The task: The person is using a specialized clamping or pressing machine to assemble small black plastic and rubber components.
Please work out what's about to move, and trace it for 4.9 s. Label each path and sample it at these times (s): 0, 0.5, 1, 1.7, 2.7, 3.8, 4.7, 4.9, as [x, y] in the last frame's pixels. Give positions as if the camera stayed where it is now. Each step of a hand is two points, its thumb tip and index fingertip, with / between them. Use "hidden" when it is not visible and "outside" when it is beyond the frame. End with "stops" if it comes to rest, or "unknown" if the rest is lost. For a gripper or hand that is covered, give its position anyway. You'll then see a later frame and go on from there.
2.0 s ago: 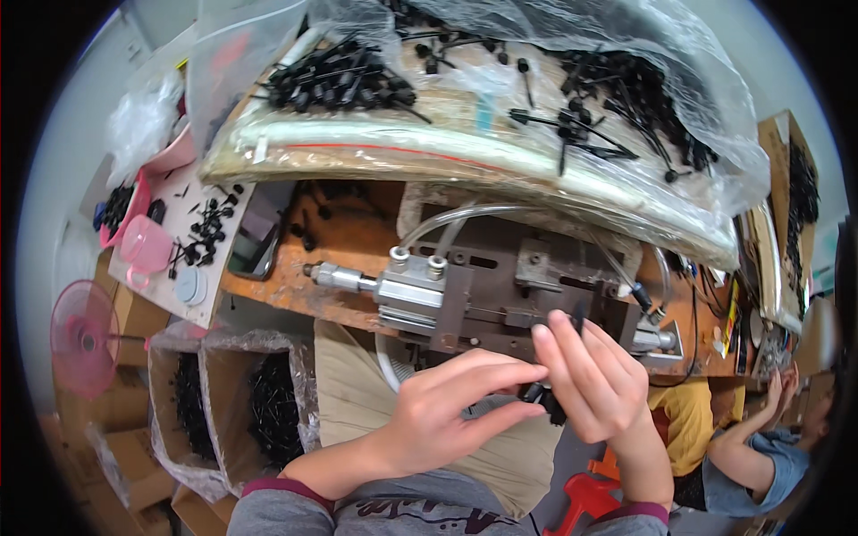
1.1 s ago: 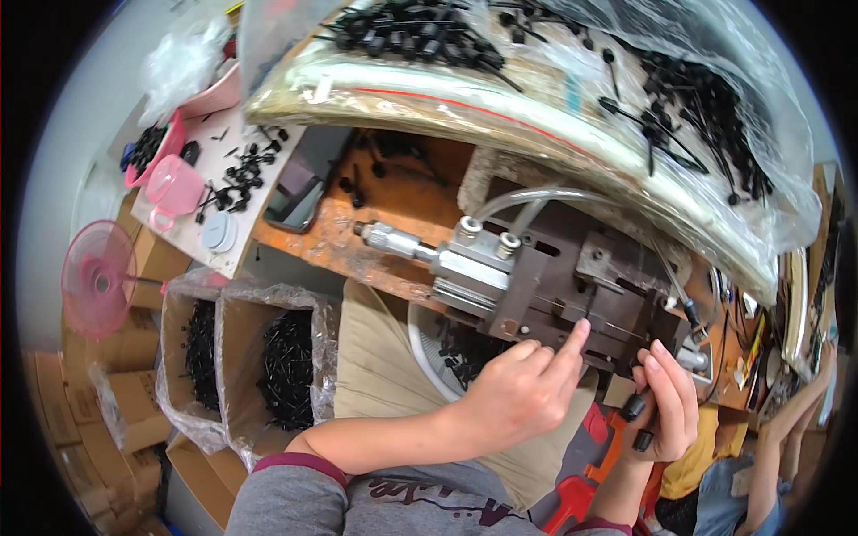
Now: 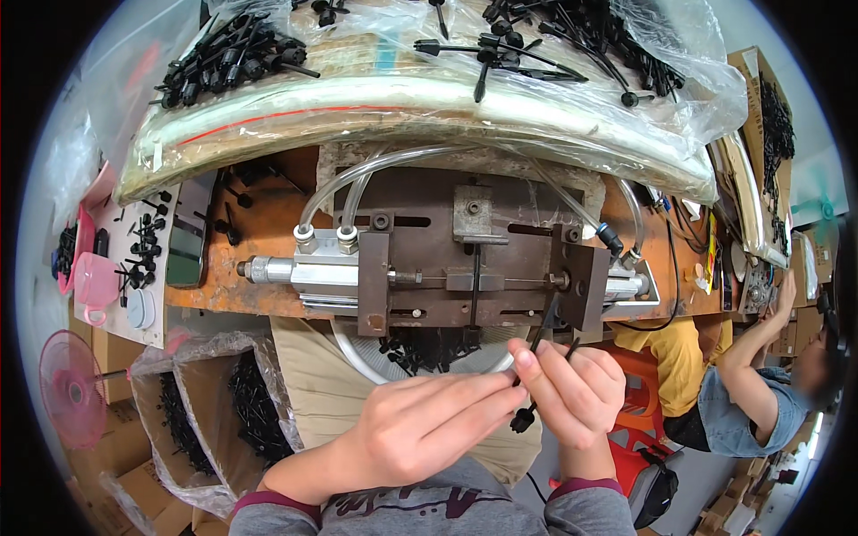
black plastic dripper stake: [536, 342] [478, 276] [480, 268] hidden hidden [477, 385] stops
black plastic dripper stake: [534, 405] [570, 391] [536, 371] [483, 282] hidden hidden hidden hidden
left hand: [499, 414]/[515, 391] [465, 356]/[471, 332] [467, 349]/[473, 329] [458, 430]/[460, 396] [453, 443]/[446, 423] [457, 440]/[475, 410] [451, 445]/[459, 421] [451, 444]/[460, 420]
right hand: [527, 361]/[521, 348] [501, 413]/[574, 343] [498, 397]/[522, 375] [476, 357]/[484, 339] [576, 62]/[582, 49] [508, 332]/[488, 336] [498, 344]/[486, 355] [497, 346]/[486, 354]

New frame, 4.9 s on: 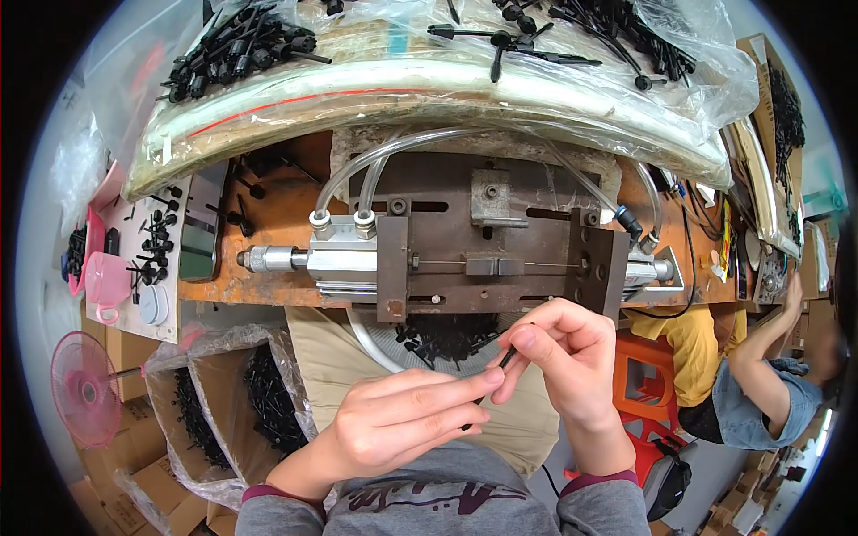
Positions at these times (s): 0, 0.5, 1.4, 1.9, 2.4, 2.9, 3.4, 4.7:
black plastic dripper stake: [496, 373] [499, 369] [498, 250] [527, 332] [525, 358] [529, 365] [530, 373] [524, 378]
left hand: [471, 434]/[480, 408] [469, 429]/[481, 405] [488, 333]/[493, 311] [486, 389]/[499, 368] [483, 426]/[511, 406] [479, 438]/[498, 419] [476, 437]/[497, 423] [470, 439]/[493, 421]
right hand: [518, 332]/[507, 340] [512, 341]/[503, 340] [588, 333]/[589, 317] [546, 298]/[544, 279] [547, 315]/[513, 315] [566, 322]/[540, 323] [562, 333]/[538, 330] [544, 355]/[529, 349]

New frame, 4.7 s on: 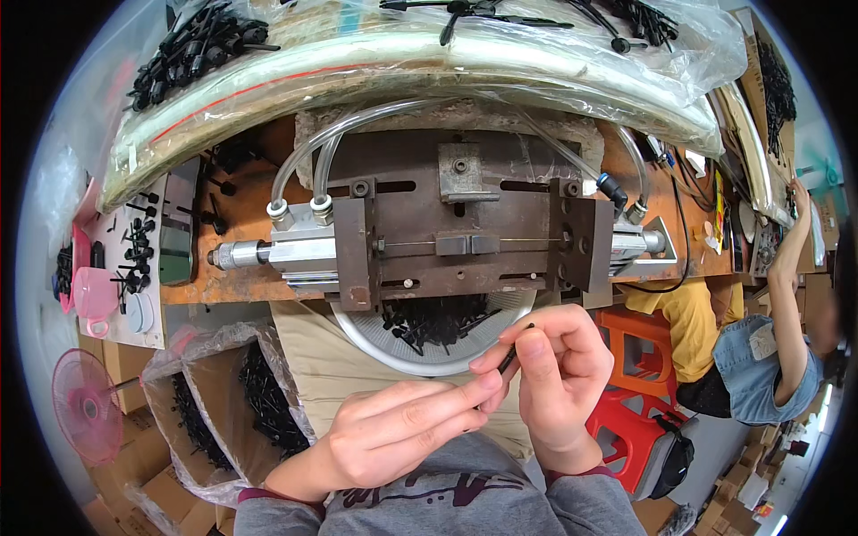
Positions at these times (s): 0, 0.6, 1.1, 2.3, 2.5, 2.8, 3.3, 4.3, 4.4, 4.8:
black plastic dripper stake: [505, 363] [493, 351] [471, 242] [470, 230] [474, 273] hidden hidden hidden hidden hidden
black plastic dripper stake: hidden hidden hidden hidden hidden hidden [461, 352] [471, 230] [472, 231] [467, 264]
black plastic dripper stake: hidden hidden hidden hidden hidden hidden [533, 246] [573, 298] [575, 307] [525, 306]
left hand: [455, 429]/[475, 410] [454, 419]/[472, 398] [460, 331]/[468, 304] [466, 324]/[469, 305] [472, 370]/[471, 349] [488, 408]/[484, 363] [459, 405]/[451, 332] [472, 319]/[473, 296] [472, 318]/[473, 297] [493, 376]/[499, 331]
right hand: [524, 338]/[508, 332] [493, 346]/[487, 339] [514, 343]/[515, 310] [498, 18]/[454, 3] [502, 19]/[482, 1] outside [520, 306]/[507, 299] [540, 337]/[582, 337] [538, 338]/[575, 339] [501, 369]/[501, 355]

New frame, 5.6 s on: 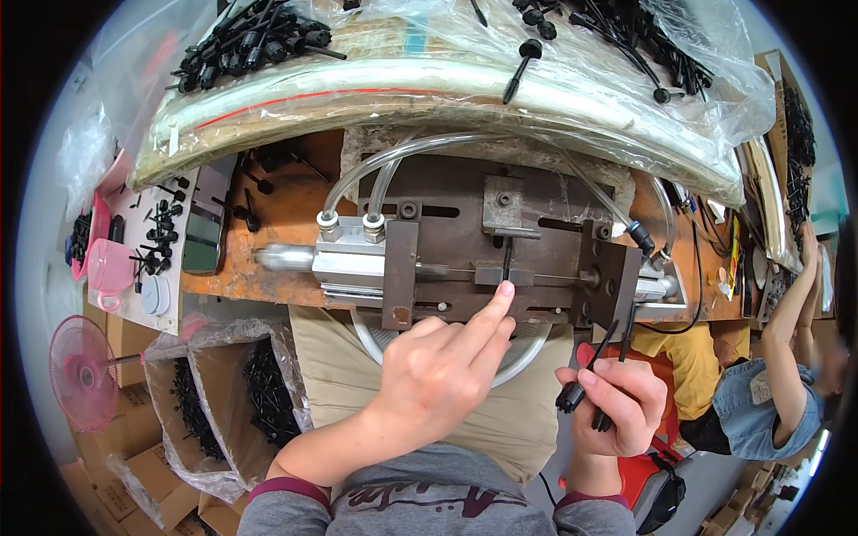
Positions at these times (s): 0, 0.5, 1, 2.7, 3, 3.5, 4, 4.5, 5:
black plastic dripper stake: [508, 264] [522, 330] [489, 360] hidden hidden hidden hidden hidden hidden
black plastic dripper stake: [589, 366] [572, 362] [553, 369] [507, 272] [511, 264] [508, 262] [500, 376] [497, 375] [399, 388]
black plastic dripper stake: [621, 362] [602, 363] [580, 369] [580, 338] [582, 359] [543, 340] [528, 337] hidden hidden
left hand: [490, 349]/[499, 324] [490, 380]/[507, 355] [459, 427]/[470, 398] [488, 355]/[499, 330] [492, 345]/[500, 321] [490, 345]/[500, 324] [482, 401]/[496, 363] [483, 409]/[484, 388] [406, 417]/[401, 398]
right hand: [557, 369]/[583, 373] [547, 358]/[564, 366] [522, 374]/[538, 379] [526, 377]/[563, 326] [535, 380]/[578, 344] [524, 381]/[532, 372] [506, 394]/[523, 372] [514, 379]/[514, 336] unknown

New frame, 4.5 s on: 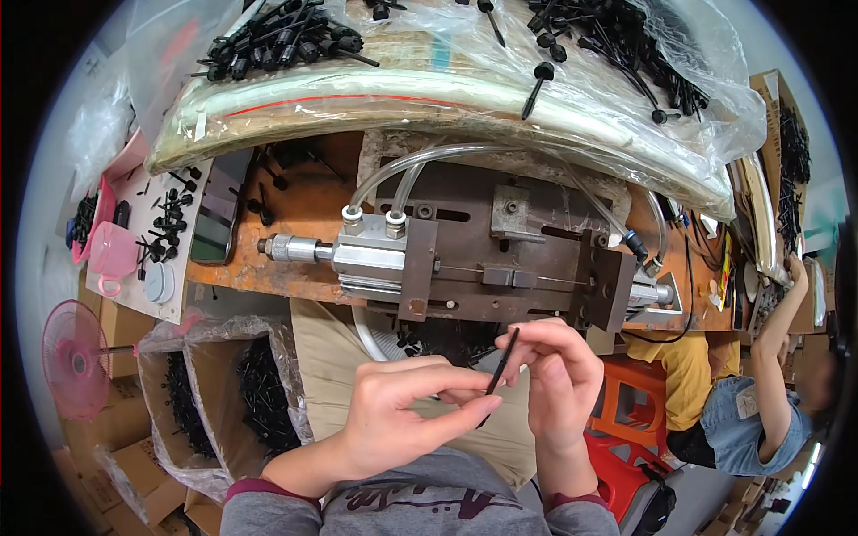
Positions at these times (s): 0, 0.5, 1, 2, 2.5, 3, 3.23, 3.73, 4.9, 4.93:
black plastic dripper stake: [500, 370] [410, 378] [204, 194] hidden hidden hidden hidden hidden hidden hidden
black plastic dripper stake: [535, 90] [535, 90] [535, 90] [611, 184] [509, 274] [508, 267] [510, 266] [512, 272] [481, 320] [482, 322]
black plastic dripper stake: hidden hidden hidden hidden [549, 48] [549, 48] [558, 63] [624, 270] [509, 262] [509, 261]
left hand: [486, 403]/[488, 383] [415, 406]/[412, 386] [217, 213]/[206, 212] [544, 284]/[580, 226] [495, 359]/[511, 331] [495, 346]/[503, 324] [492, 346]/[501, 326] [501, 350]/[512, 322] [458, 380]/[472, 355] [458, 380]/[472, 356]

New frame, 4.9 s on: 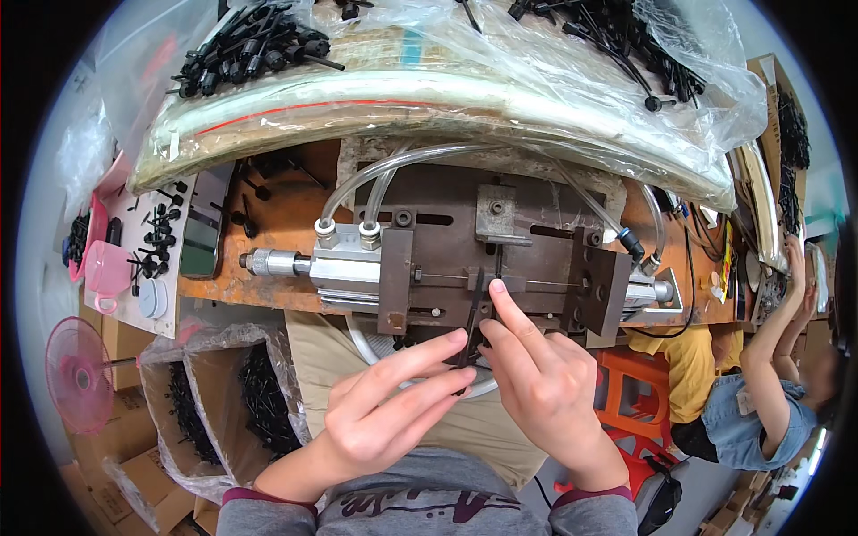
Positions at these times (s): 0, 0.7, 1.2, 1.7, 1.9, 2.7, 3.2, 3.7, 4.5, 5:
black plastic dripper stake: [472, 328] [482, 383] [483, 405] [486, 396] [479, 398] [501, 380] [498, 389] [496, 281] [499, 267] [502, 361]
left hand: [448, 389]/[460, 366] [460, 439]/[465, 417] [451, 453]/[461, 430] [455, 459]/[454, 435] [443, 456]/[451, 434] [477, 439]/[483, 412] [476, 458]/[481, 428] [477, 361]/[483, 340] [481, 350]/[486, 330] [481, 417]/[485, 396]
right hand: [505, 354]/[501, 329] [513, 327]/[482, 330] [512, 354]/[488, 357] [531, 340]/[489, 338] [509, 359]/[478, 353] [500, 380]/[509, 368] [499, 394]/[503, 380] [545, 372]/[552, 350] [597, 354]/[607, 331] [617, 53]/[633, 41]

